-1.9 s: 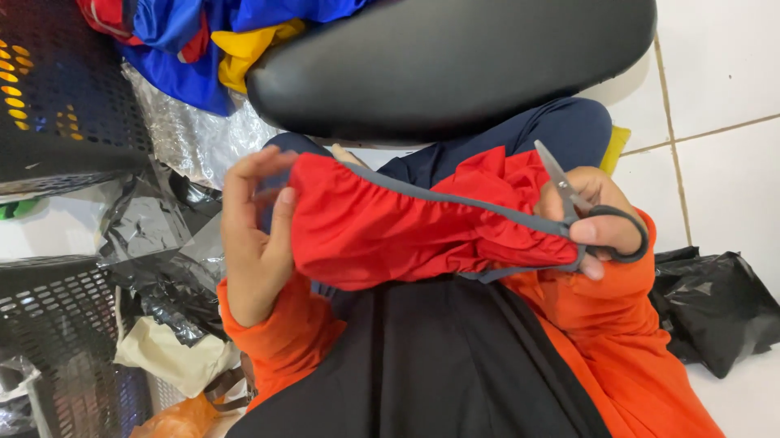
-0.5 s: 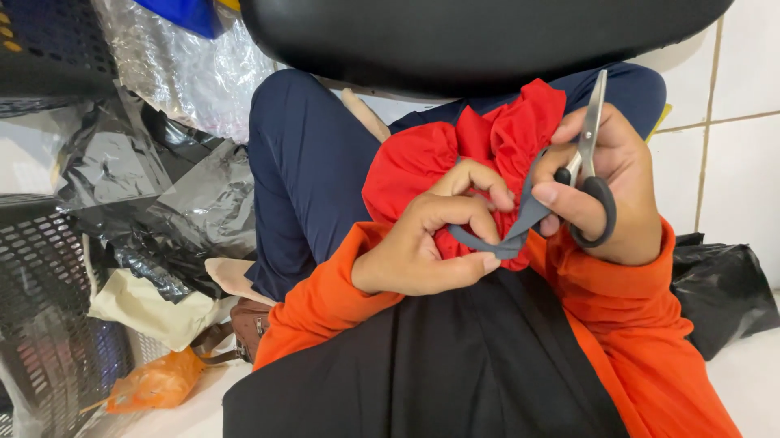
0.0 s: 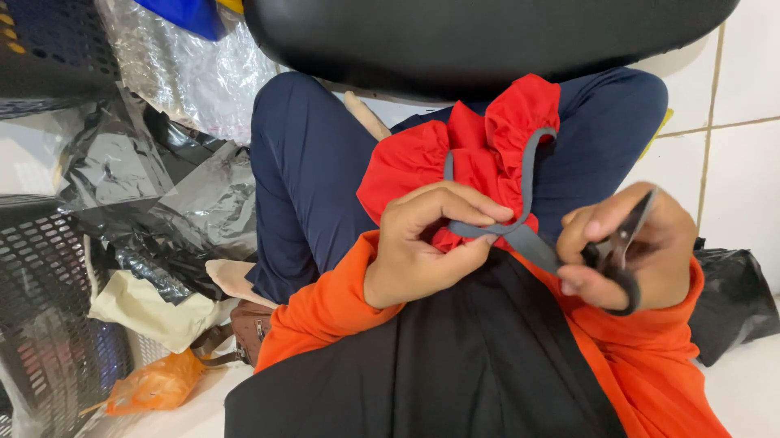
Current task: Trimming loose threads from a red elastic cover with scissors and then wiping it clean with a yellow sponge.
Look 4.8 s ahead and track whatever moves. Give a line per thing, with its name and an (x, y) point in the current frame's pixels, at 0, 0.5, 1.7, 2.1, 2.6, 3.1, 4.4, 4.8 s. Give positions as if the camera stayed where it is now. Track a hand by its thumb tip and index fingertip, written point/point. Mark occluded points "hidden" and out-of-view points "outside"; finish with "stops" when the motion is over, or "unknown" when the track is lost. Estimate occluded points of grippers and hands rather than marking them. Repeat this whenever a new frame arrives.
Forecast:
black-handled scissors: (618, 249) (554, 230) (553, 267) (590, 247) (559, 267) (552, 257) (554, 248) (544, 244)
left hand: (487, 241)/(484, 227) (512, 251)/(500, 196) (493, 234)/(507, 214) (498, 250)/(501, 223) (493, 245)/(502, 231) (493, 249)/(501, 234) (487, 249)/(492, 236) (486, 245)/(487, 233)
right hand: (567, 279)/(599, 231) (499, 222)/(542, 215) (515, 244)/(530, 233) (535, 234)/(574, 223) (521, 317)/(552, 253) (545, 288)/(561, 244) (526, 283)/(580, 231) (525, 257)/(578, 232)

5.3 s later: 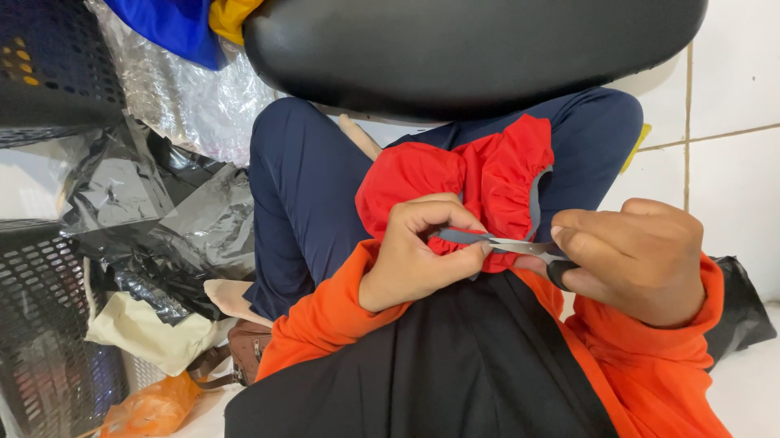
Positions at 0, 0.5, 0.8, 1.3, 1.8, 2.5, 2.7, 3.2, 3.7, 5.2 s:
red elastic cover with gray trim: (458, 178) (457, 177) (459, 177) (455, 176) (465, 164) (502, 114) outside outside (451, 9) (455, 55)
black-handled scissors: (536, 249) (540, 246) (545, 242) (662, 179) hidden hidden hidden hidden hidden hidden
left hand: (480, 251)/(480, 243) (480, 248)/(480, 241) (481, 246)/(481, 240) (484, 255)/(490, 239) (507, 232)/(519, 215) (572, 194)/(610, 193) (311, 27)/outside (338, 114)/(317, 99) (302, 79)/(251, 64) (223, 25)/(225, 42)
right hand: (537, 246)/(572, 240) (531, 237)/(579, 246) (528, 239)/(585, 244) (628, 190)/(675, 181) (597, 228)/(601, 209) (571, 96)/(581, 55) outside (573, 117)/(604, 65) (600, 44)/(651, 10) (690, 32)/(684, 22)

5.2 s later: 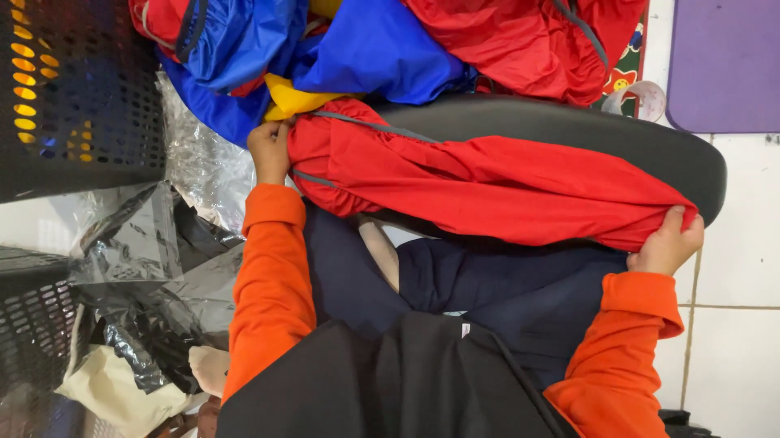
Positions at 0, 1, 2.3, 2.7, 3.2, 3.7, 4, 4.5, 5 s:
red elastic cover with gray trim: (481, 185) (463, 204) (467, 225) (519, 193) (521, 175) (572, 184) (564, 166) (552, 171) (555, 172)
left hand: (290, 122)/(287, 133) (310, 143)/(300, 125) (353, 121)/(354, 117) (350, 128)/(366, 117) (362, 125)/(373, 105) (578, 191)/(598, 164) (572, 163)/(579, 119) (538, 197)/(549, 124) (489, 237)/(491, 165)
right hand: (683, 210)/(678, 201) (610, 239)/(607, 227) (610, 261)/(600, 244) (742, 234)/(727, 222) (726, 187)/(712, 170) (734, 176)/(730, 174) (727, 191)/(717, 180) (665, 268)/(701, 256) (481, 183)/(481, 166)

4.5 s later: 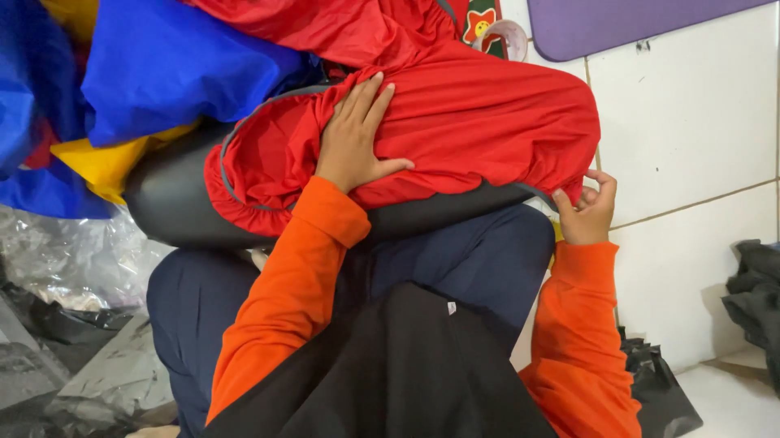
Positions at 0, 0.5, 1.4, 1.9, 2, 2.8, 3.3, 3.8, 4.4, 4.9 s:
red elastic cover with gray trim: (420, 131) (413, 138) (369, 160) (385, 157) (383, 160) (370, 154) (367, 142) (364, 141) (363, 159) (363, 159)
yellow sponge: (556, 234) (556, 234) (556, 234) (556, 234) (556, 234) (556, 234) (556, 234) (570, 221) (588, 206) (440, 263)
left hand: (413, 164)/(392, 84) (379, 221)/(350, 147) (73, 187)/(88, 194) (136, 171)/(137, 177) (134, 192)/(141, 207) (256, 149)/(240, 118) (273, 86)/(276, 76) (351, 178)/(322, 135) (394, 209)/(383, 179) (402, 254)/(410, 243)
right hand: (560, 195)/(587, 174) (345, 170)/(337, 153) (324, 204)/(325, 144) (327, 203)/(326, 147) (325, 204)/(325, 146) (324, 216)/(322, 139) (337, 202)/(326, 163) (560, 195)/(559, 183) (573, 209)/(610, 191) (432, 288)/(438, 248)

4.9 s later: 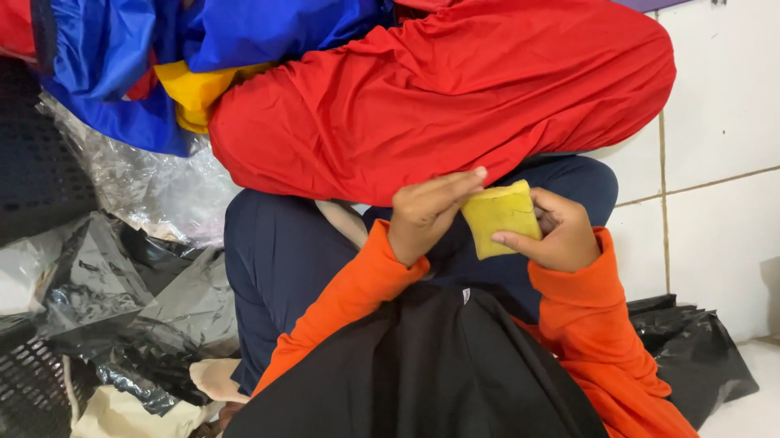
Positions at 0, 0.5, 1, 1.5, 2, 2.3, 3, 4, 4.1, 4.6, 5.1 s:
red elastic cover with gray trim: (441, 103) (441, 103) (441, 103) (441, 103) (420, 111) (438, 107) (444, 95) (442, 102) (442, 104) (429, 112) (434, 110)
yellow sponge: (502, 219) (498, 196) (456, 206) (412, 123) (604, 67) (515, 83) (654, 25) (501, 32) (451, 64) (603, 82) (738, 100)
left hand: (477, 193)/(488, 180) (176, 236)/(100, 216) (436, 187)/(441, 180) (373, 150)/(327, 116) (397, 138)/(383, 96) (406, 131)/(391, 91) (442, 103)/(433, 99) (442, 98)/(437, 95) (438, 101)/(437, 94) (438, 109)/(420, 65) (441, 109)/(422, 64)
right hand: (495, 239)/(504, 200) (494, 219)/(511, 172) (450, 217)/(452, 175) (416, 122)/(420, 97) (586, 74)/(602, 61) (509, 105)/(513, 86) (628, 39)/(648, 16) (478, 64)/(483, 35) (441, 99)/(435, 76) (571, 103)/(582, 84) (711, 99)/(737, 88)

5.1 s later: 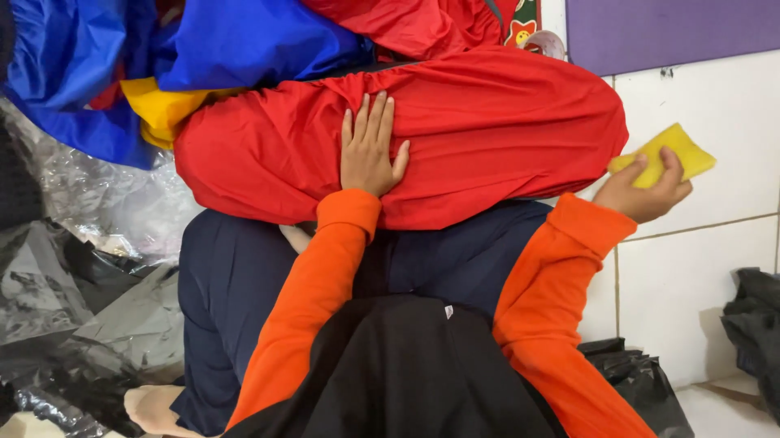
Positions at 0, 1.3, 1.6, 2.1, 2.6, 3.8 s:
red elastic cover with gray trim: (402, 140) (402, 142) (413, 141) (418, 128) (418, 128) (398, 132)
yellow sponge: (662, 159) (607, 82) (477, 93) (493, 113) (242, 178) (442, 141)
left hand: (407, 141)/(392, 98) (403, 139)/(394, 100) (401, 138)/(390, 97) (373, 139)/(371, 108) (167, 153)/(136, 175) (219, 141)/(158, 124)
right hand: (641, 156)/(660, 149) (586, 84)/(601, 76) (466, 107)/(469, 90) (485, 123)/(487, 106) (242, 198)/(232, 177) (435, 157)/(437, 135)

